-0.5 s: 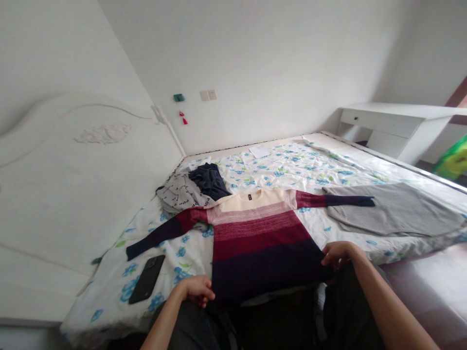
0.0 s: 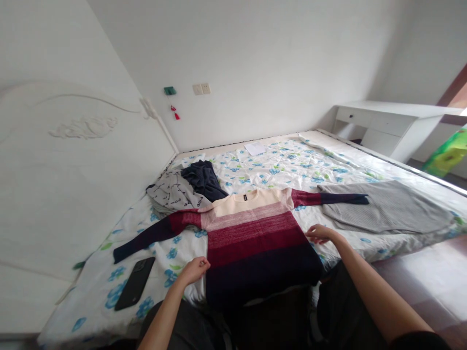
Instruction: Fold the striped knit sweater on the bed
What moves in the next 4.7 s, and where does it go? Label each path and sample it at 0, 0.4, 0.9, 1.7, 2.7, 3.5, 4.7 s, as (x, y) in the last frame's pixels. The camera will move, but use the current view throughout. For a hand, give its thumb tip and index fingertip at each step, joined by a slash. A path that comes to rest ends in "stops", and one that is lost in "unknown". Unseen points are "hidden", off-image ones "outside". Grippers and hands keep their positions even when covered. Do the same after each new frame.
left hand: (214, 265)/(207, 270) (220, 255)/(220, 258) (224, 249)/(223, 253) (224, 250)/(223, 253) (223, 238)/(227, 232) (230, 219)/(226, 218) (221, 229)/(226, 219)
right hand: (303, 235)/(309, 235) (325, 200)/(329, 199) (333, 193)/(336, 191) (355, 194)/(355, 193) (295, 226)/(291, 224) (290, 214)/(285, 212) (291, 215)/(289, 217)

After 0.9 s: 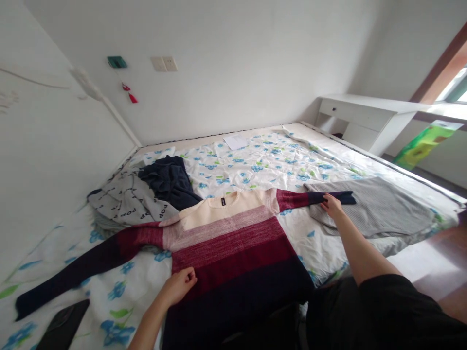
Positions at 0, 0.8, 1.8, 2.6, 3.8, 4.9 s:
left hand: (195, 278)/(193, 284) (195, 280)/(193, 285) (194, 263)/(200, 252) (203, 237)/(198, 235) (192, 250)/(199, 234) (185, 245)/(189, 237)
right hand: (322, 195)/(324, 193) (345, 197)/(345, 196) (282, 238)/(277, 236) (277, 222)/(270, 220) (277, 224)/(275, 226) (280, 226)/(276, 224)

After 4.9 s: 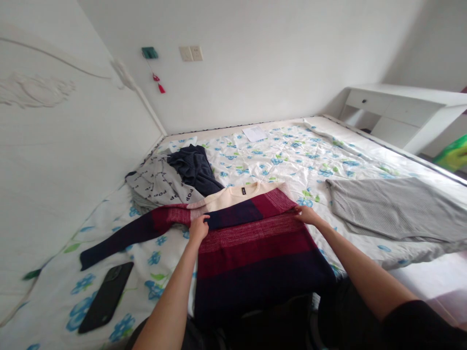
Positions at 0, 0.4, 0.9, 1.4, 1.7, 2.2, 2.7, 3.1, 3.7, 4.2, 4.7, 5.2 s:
left hand: (207, 224)/(211, 218) (216, 221)/(216, 215) (220, 217)/(216, 212) (157, 225)/(159, 224) (143, 214)/(136, 218) (226, 218)/(230, 212) (217, 226)/(221, 222) (206, 230)/(211, 229) (219, 198)/(214, 198) (209, 197)/(206, 199) (205, 198)/(205, 196) (208, 199)/(211, 195)
right hand: (298, 217)/(293, 215) (302, 218)/(295, 215) (309, 216)/(303, 208) (302, 218)/(302, 216) (300, 217)/(301, 216) (289, 208)/(290, 204) (294, 199)/(300, 194) (295, 202)/(294, 203) (297, 202)/(298, 200) (298, 204)/(296, 199) (297, 200)/(295, 195) (295, 199)/(295, 195)

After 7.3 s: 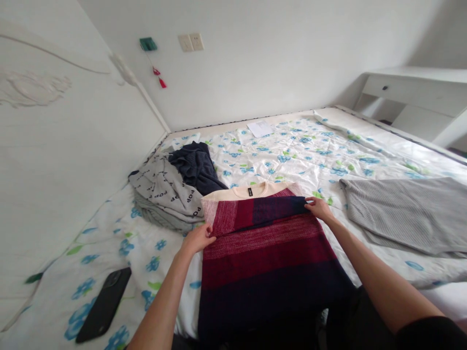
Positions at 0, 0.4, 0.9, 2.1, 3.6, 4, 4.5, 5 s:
striped knit sweater: (266, 250) (266, 249) (266, 250) (267, 251) (269, 262) (268, 259) (265, 254) (265, 250)
left hand: (211, 238)/(211, 235) (203, 237)/(205, 237) (203, 242)/(206, 239) (202, 232)/(202, 237) (208, 320)/(201, 308) (200, 326)/(193, 310) (207, 258)/(205, 255) (219, 225)/(215, 225)
right hand: (306, 205)/(305, 201) (307, 206)/(305, 202) (307, 207)/(305, 202) (304, 208)/(307, 204) (327, 275)/(336, 271) unknown

